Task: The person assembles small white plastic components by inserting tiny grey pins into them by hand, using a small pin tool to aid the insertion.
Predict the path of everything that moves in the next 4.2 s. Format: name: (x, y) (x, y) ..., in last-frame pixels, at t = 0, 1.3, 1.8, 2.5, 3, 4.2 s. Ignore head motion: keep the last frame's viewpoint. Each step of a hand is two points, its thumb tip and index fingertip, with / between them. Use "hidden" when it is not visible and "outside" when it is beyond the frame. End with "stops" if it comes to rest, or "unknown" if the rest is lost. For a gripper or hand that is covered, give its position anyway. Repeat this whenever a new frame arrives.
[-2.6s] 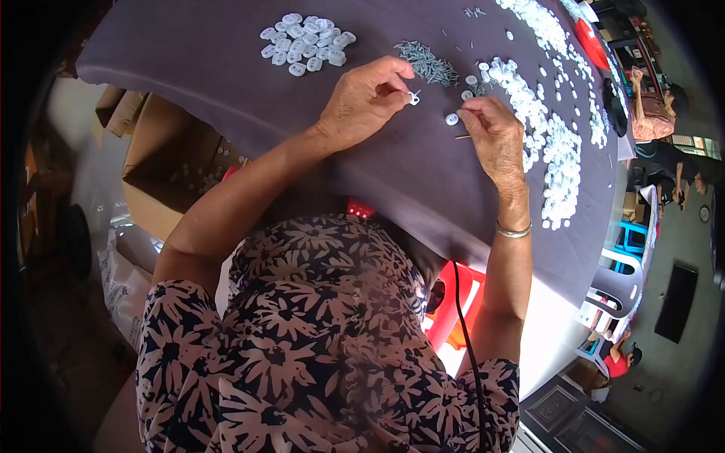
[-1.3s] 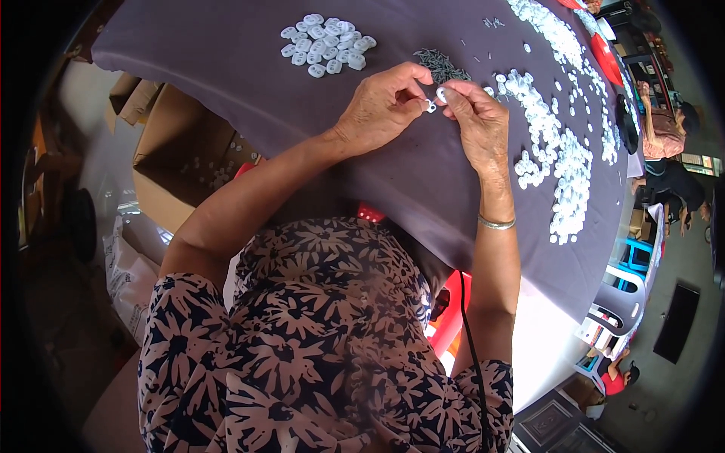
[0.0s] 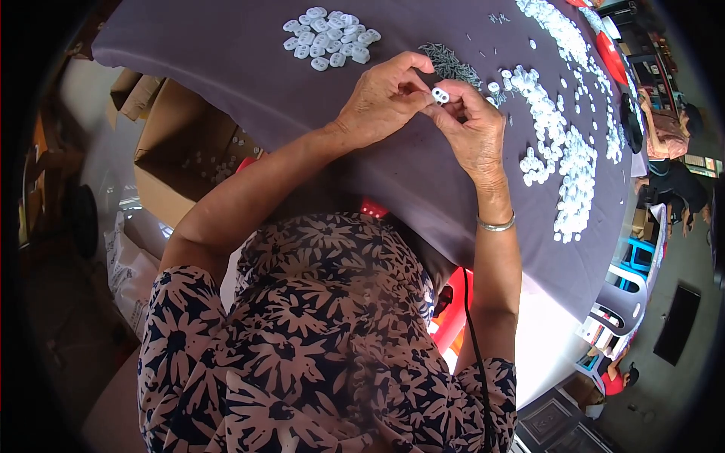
white oval plastic shell: (441, 95) (430, 112) (424, 106) hidden hidden hidden
left hand: (424, 95)/(431, 71) (427, 108)/(451, 92) (419, 96)/(435, 77) (380, 63)/(399, 47) (411, 68)/(409, 69) (416, 77)/(414, 77)
right hand: (433, 105)/(439, 88) (418, 116)/(437, 116) (411, 112)/(434, 111) (534, 176)/(537, 167) (550, 135)/(553, 131) (526, 135)/(530, 135)

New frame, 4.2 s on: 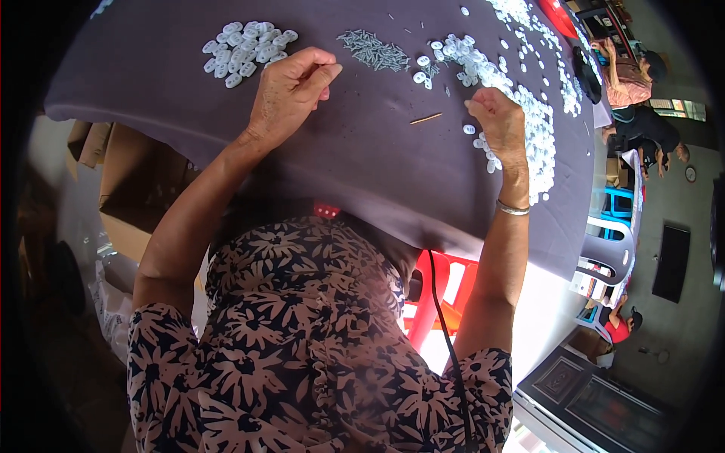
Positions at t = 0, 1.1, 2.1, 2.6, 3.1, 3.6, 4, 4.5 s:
left hand: (338, 70)/(337, 70) (355, 98)/(361, 75) (353, 92)/(358, 83) (347, 92)/(348, 67) (351, 93)/(352, 71) (351, 92)/(352, 68) (357, 95)/(362, 67) (354, 93)/(358, 59)
right hand: (470, 104)/(475, 103) (361, 89)/(365, 76) (368, 86)/(364, 89) (410, 67)/(408, 68) (453, 90)/(455, 90) (459, 85)/(456, 83) (397, 68)/(391, 66) (363, 79)/(362, 80)

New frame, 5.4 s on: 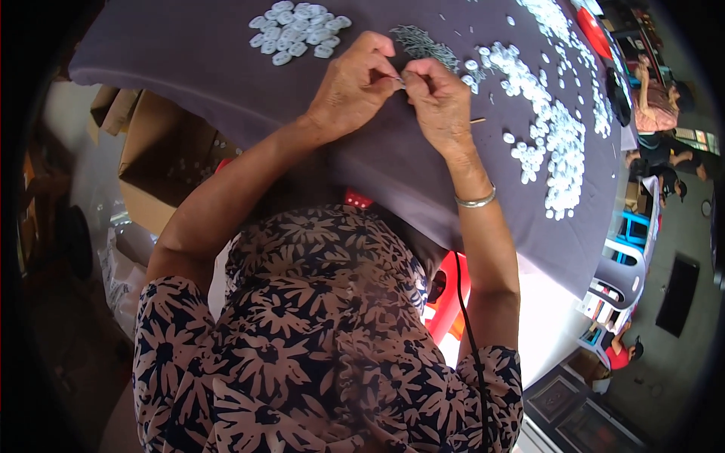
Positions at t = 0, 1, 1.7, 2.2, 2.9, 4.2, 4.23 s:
small white plastic insert: (400, 84) (405, 86) (406, 88) (415, 97) (414, 97) (407, 84) (407, 84)
tiny grey pin: (402, 79) (406, 79) (408, 81) (419, 91) (417, 92) hidden hidden
white oval plastic shell: (509, 138) (509, 138) (506, 135) (434, 85) (422, 84) (409, 81) (409, 81)
left hand: (395, 80)/(393, 70) (398, 83)/(402, 62) (400, 86)/(405, 62) (405, 94)/(418, 67) (403, 95)/(417, 65) (399, 81)/(402, 51) (399, 81)/(401, 50)
right hand: (409, 73)/(407, 74) (526, 125)/(525, 123) (511, 139)/(513, 130) (438, 84)/(438, 75) (426, 77)/(424, 73) (415, 78)/(413, 69) (414, 78)/(412, 70)

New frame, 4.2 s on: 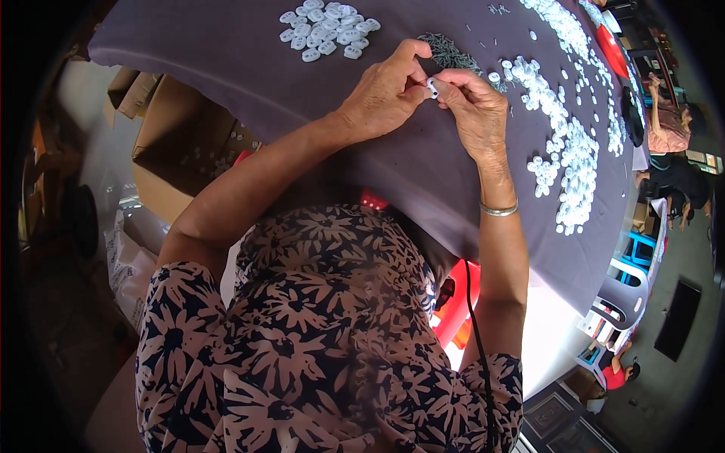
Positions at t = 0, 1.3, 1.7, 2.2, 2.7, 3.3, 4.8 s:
white oval plastic shell: (433, 87) (427, 94) (429, 97) (431, 104) (433, 114) (440, 112) (436, 119)
left hand: (422, 87)/(427, 57) (420, 97)/(433, 68) (427, 93)/(435, 75) (430, 99)/(444, 87) (432, 104)/(456, 96) (436, 102)/(458, 97) (435, 108)/(459, 98)
right hand: (438, 85)/(436, 77) (422, 104)/(427, 86) (420, 107)/(427, 85) (420, 107)/(430, 96) (417, 115)/(438, 111) (426, 109)/(443, 103) (415, 122)/(444, 123)

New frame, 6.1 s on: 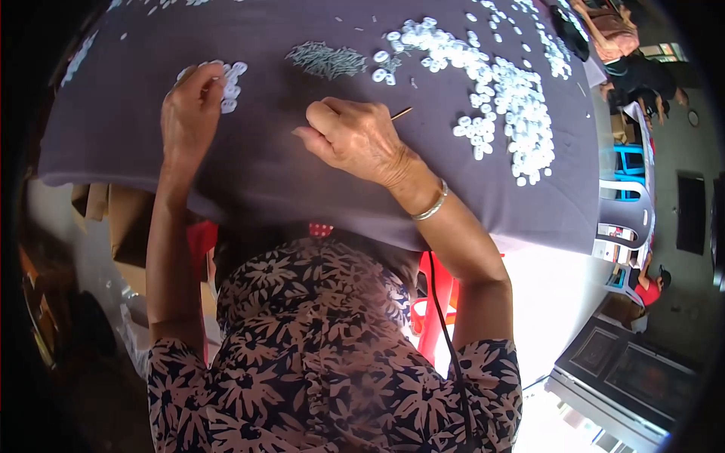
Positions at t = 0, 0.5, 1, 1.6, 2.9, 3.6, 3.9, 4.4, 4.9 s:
small white plastic insert: hidden hidden hidden (450, 82) (332, 88) (312, 109) (316, 95) (315, 99) (317, 101)
left hand: (222, 76)/(225, 64) (304, 110)/(306, 102) (310, 113)/(311, 103) (315, 113)/(315, 107) (309, 99)/(296, 59) (281, 87)/(283, 69) (307, 101)/(306, 73) stops
right hand: (305, 129)/(327, 124) (487, 93)/(484, 86) (469, 97)/(473, 93) (452, 78)/(450, 74) (337, 85)/(335, 81) (320, 108)/(324, 99) (325, 92)/(326, 92) (326, 96)/(318, 96) (314, 102)/(305, 91)

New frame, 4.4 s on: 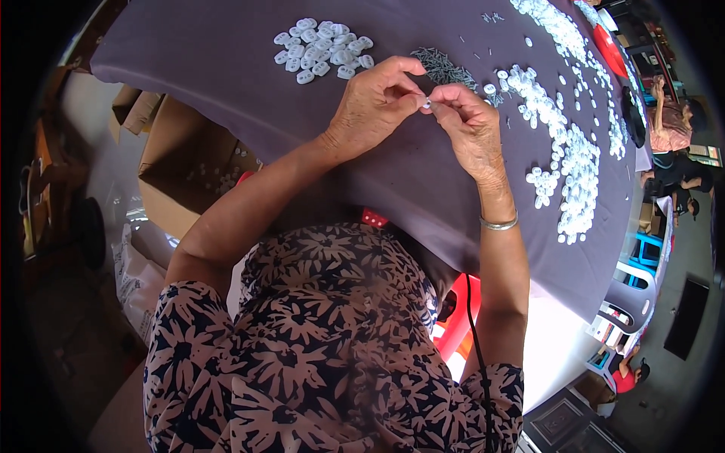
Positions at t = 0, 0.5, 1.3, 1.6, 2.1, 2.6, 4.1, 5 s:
small white plastic insert: (427, 103) (432, 106) (420, 114) (433, 122) (437, 123) (439, 125) (437, 108) (436, 110)
left hand: (419, 99)/(423, 75) (424, 98)/(426, 74) (417, 112)/(427, 91) (428, 120)/(435, 101) (433, 124)/(438, 107) (435, 125)/(440, 106) (435, 109)/(433, 86) (432, 112)/(433, 87)
right hand: (436, 105)/(430, 102) (431, 106)/(426, 93) (431, 113)/(433, 115) (512, 120)/(514, 120) (508, 126)/(509, 127) (519, 114)/(518, 116) (452, 92)/(448, 88) (438, 100)/(440, 101)

